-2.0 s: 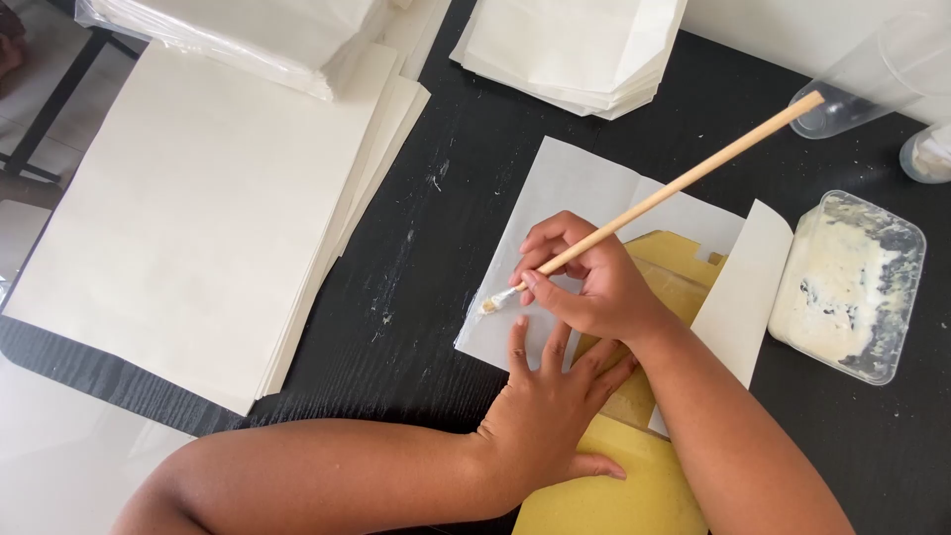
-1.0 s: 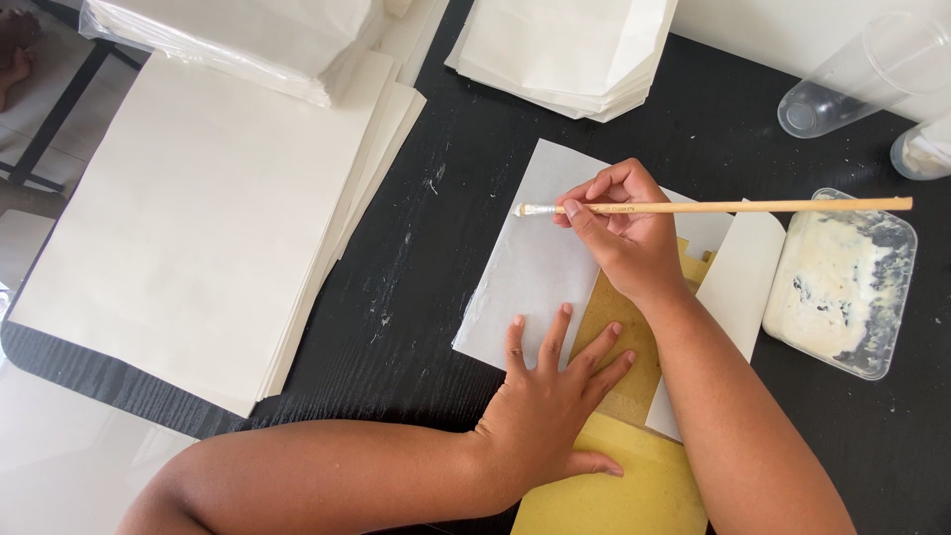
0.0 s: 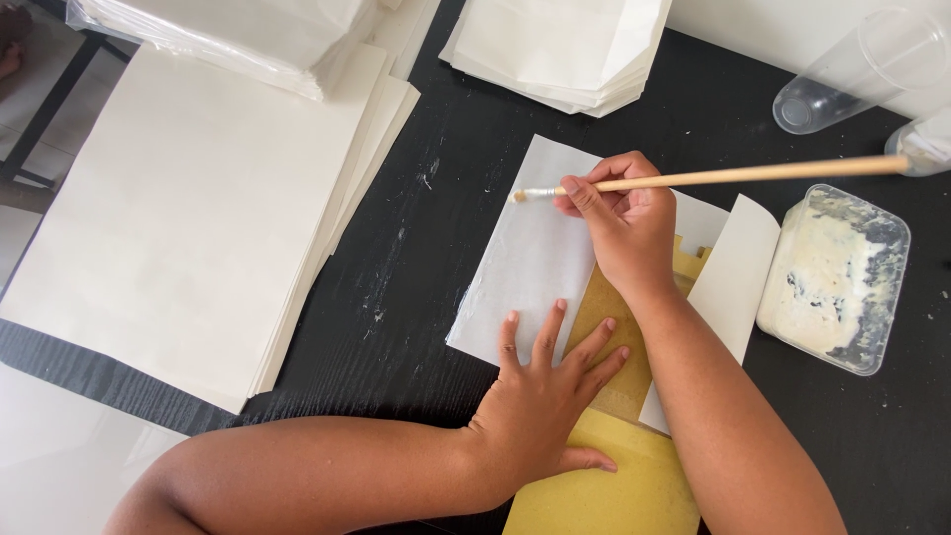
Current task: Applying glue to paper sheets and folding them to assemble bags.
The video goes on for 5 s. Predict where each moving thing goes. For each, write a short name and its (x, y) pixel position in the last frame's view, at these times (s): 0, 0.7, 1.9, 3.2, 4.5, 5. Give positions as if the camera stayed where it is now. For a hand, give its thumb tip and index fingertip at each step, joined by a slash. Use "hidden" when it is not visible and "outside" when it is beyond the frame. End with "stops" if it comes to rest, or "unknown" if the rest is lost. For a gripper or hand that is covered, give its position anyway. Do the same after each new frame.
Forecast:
long wooden glue brush: (713, 177) (710, 200) (686, 192) (696, 146) (652, 315) outside
left hand: (616, 474)/(628, 348) (615, 472)/(628, 348) (615, 472)/(628, 347) (616, 418)/(630, 320) (616, 421)/(611, 328) (612, 418)/(632, 332)
right hand: (567, 179)/(586, 183) (558, 202)/(569, 199) (531, 229)/(541, 227) (572, 174)/(582, 177) (536, 229)/(532, 234) outside

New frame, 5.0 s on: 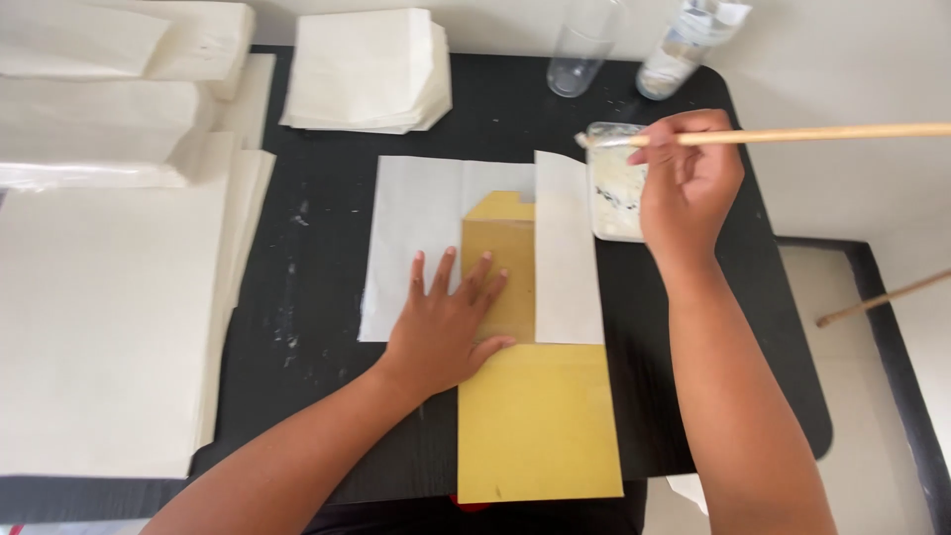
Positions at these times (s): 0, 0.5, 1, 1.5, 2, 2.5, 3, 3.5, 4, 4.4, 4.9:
long wooden glue brush: (765, 135) (743, 153) (753, 139) (760, 135) (751, 137) (719, 144) (796, 151) (661, 133) (480, 82) stops
left hand: (515, 346)/(504, 274) (535, 369)/(539, 311) (534, 367)/(539, 310) (534, 367)/(540, 310) (535, 366)/(540, 309) (535, 366)/(540, 309) (531, 359)/(546, 304) (530, 366)/(538, 307) (502, 307)/(493, 275) (485, 289)/(454, 232) (487, 287)/(454, 233)
right hand: (660, 121)/(654, 136) (641, 178)/(639, 182) (645, 175)/(642, 183) (651, 172)/(649, 179) (656, 168)/(651, 179) (654, 175)/(651, 182) (719, 148)/(710, 160) (556, 160)/(563, 154) (399, 143)/(406, 133) (396, 163)/(399, 149) (395, 157)/(397, 146)

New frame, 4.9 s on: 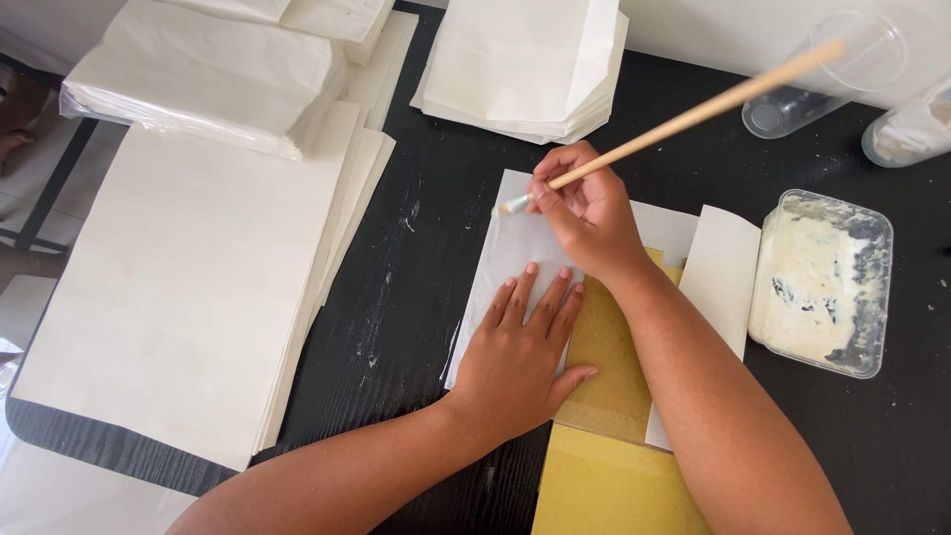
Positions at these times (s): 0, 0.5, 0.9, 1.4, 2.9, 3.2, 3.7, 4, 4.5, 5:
long wooden glue brush: (672, 126) (686, 145) (682, 140) (689, 107) (684, 108) (682, 165) (647, 196) (537, 318) outside (827, 296)
left hand: (601, 371)/(576, 287) (600, 371)/(577, 286) (601, 372)/(578, 287) (600, 372)/(576, 288) (597, 372)/(576, 287) (597, 372)/(576, 288) (598, 377)/(593, 304) stops
right hand: (536, 185)/(541, 173) (543, 178)/(548, 171) (540, 182)/(545, 171) (548, 162)/(562, 161) (549, 163)/(554, 163) (554, 157)/(554, 156) (515, 208)/(522, 197) (544, 228)/(514, 205) outside (823, 266)/(822, 242)

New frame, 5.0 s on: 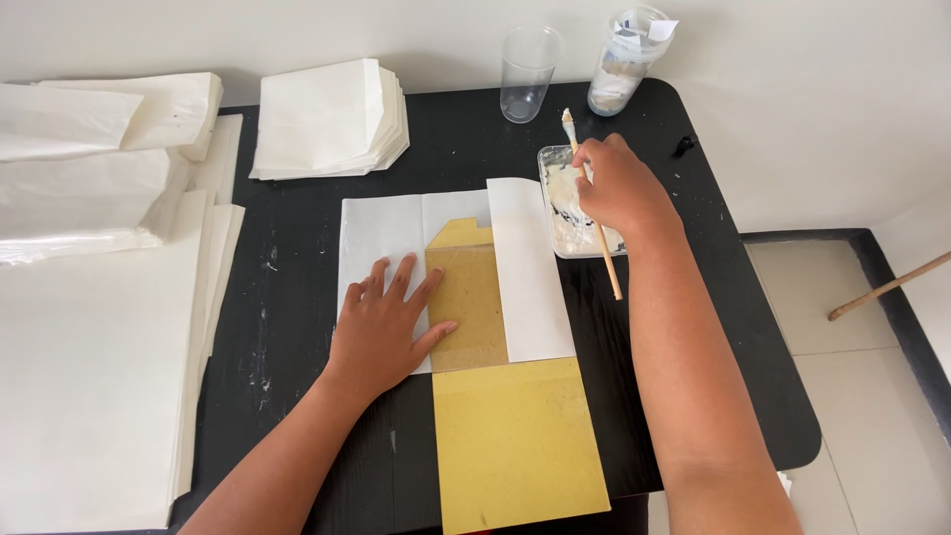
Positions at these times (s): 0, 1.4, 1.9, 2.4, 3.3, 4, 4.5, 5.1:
long wooden glue brush: (593, 205) (615, 205) stops
white paper sheet: (452, 278) (452, 278) (452, 278) (452, 278) (450, 272) (456, 273) (489, 266) (494, 267)
left hand: (452, 325)/(437, 274) (451, 323)/(436, 271) (457, 327)/(436, 273) (424, 225)/(410, 206) (365, 170)/(344, 211) (441, 370)/(427, 360) (453, 351)/(448, 296) (487, 346)/(490, 294)
right hand: (582, 186)/(578, 172) (505, 293)/(499, 241) (492, 285)/(506, 234) (485, 283)/(504, 231) (488, 284)/(503, 228) (494, 271)/(502, 231) (517, 269)/(514, 227) (522, 270)/(520, 220)

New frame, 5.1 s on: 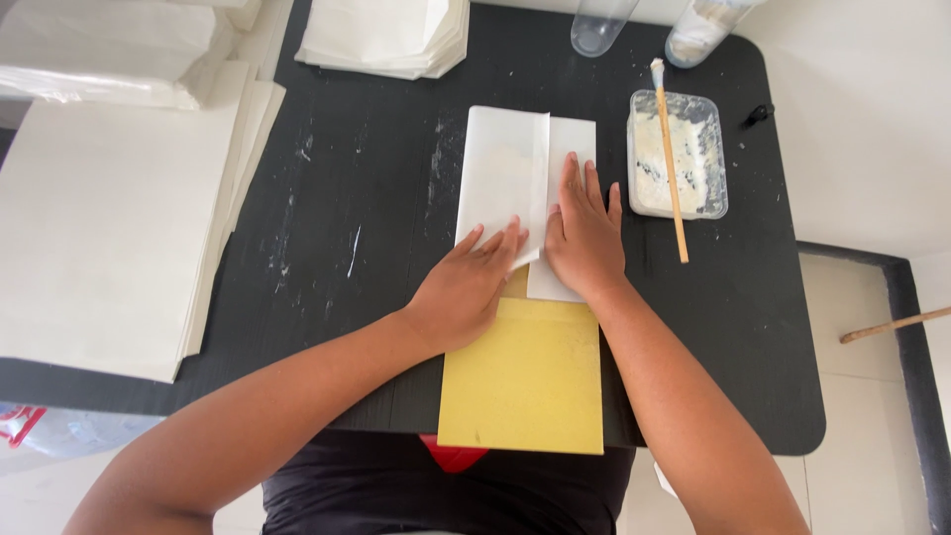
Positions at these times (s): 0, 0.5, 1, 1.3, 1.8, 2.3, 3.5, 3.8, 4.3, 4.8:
left hand: (507, 276)/(521, 226) (536, 317)/(539, 258) (537, 323)/(544, 277) (539, 237)/(545, 199) (555, 161)/(556, 125) (531, 327)/(550, 282) (557, 209)/(565, 160) (542, 331)/(548, 276) (544, 203)/(554, 171) (553, 181)/(562, 132)

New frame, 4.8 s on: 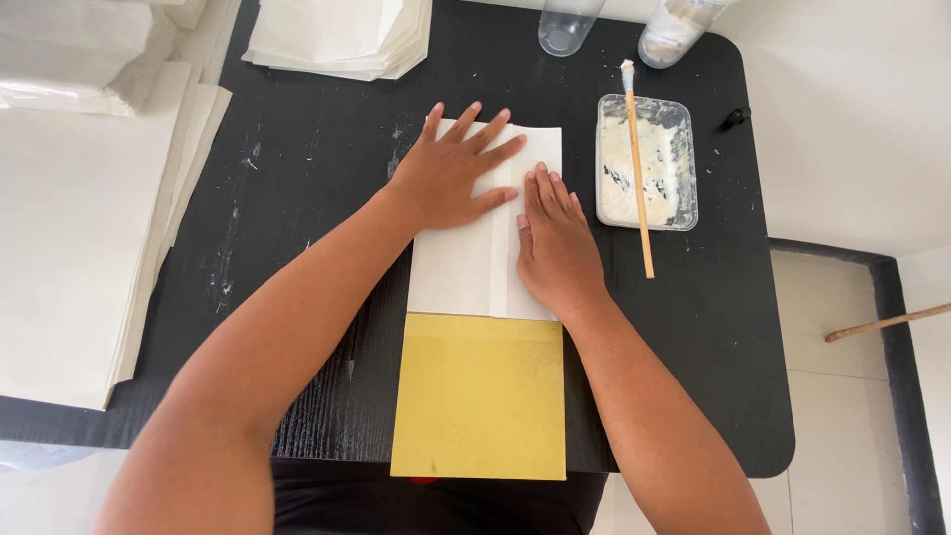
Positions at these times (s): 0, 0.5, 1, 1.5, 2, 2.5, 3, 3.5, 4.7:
white paper sheet: (489, 218) (486, 215) (489, 215) (487, 216) (468, 223) (457, 216) (462, 211) stops
yellow cardboard template: (484, 321) (484, 321) (484, 321) (484, 321) (484, 321) (484, 321) (466, 310) (457, 312) (450, 310)
left hand: (513, 192)/(523, 139) (495, 364)/(515, 302) (512, 196)/(521, 156) (520, 205)/(522, 154) (444, 352)/(474, 307) (432, 230)/(429, 173) (451, 182)/(426, 129) (449, 183)/(432, 128) (432, 172)/(419, 142)
right hand: (524, 218)/(529, 175) (520, 219)/(525, 179) (521, 219)/(528, 180) (513, 222)/(541, 177) (499, 223)/(520, 181) (471, 221)/(511, 180) (490, 193)/(517, 163) (487, 205)/(526, 168) (498, 176)/(519, 162)

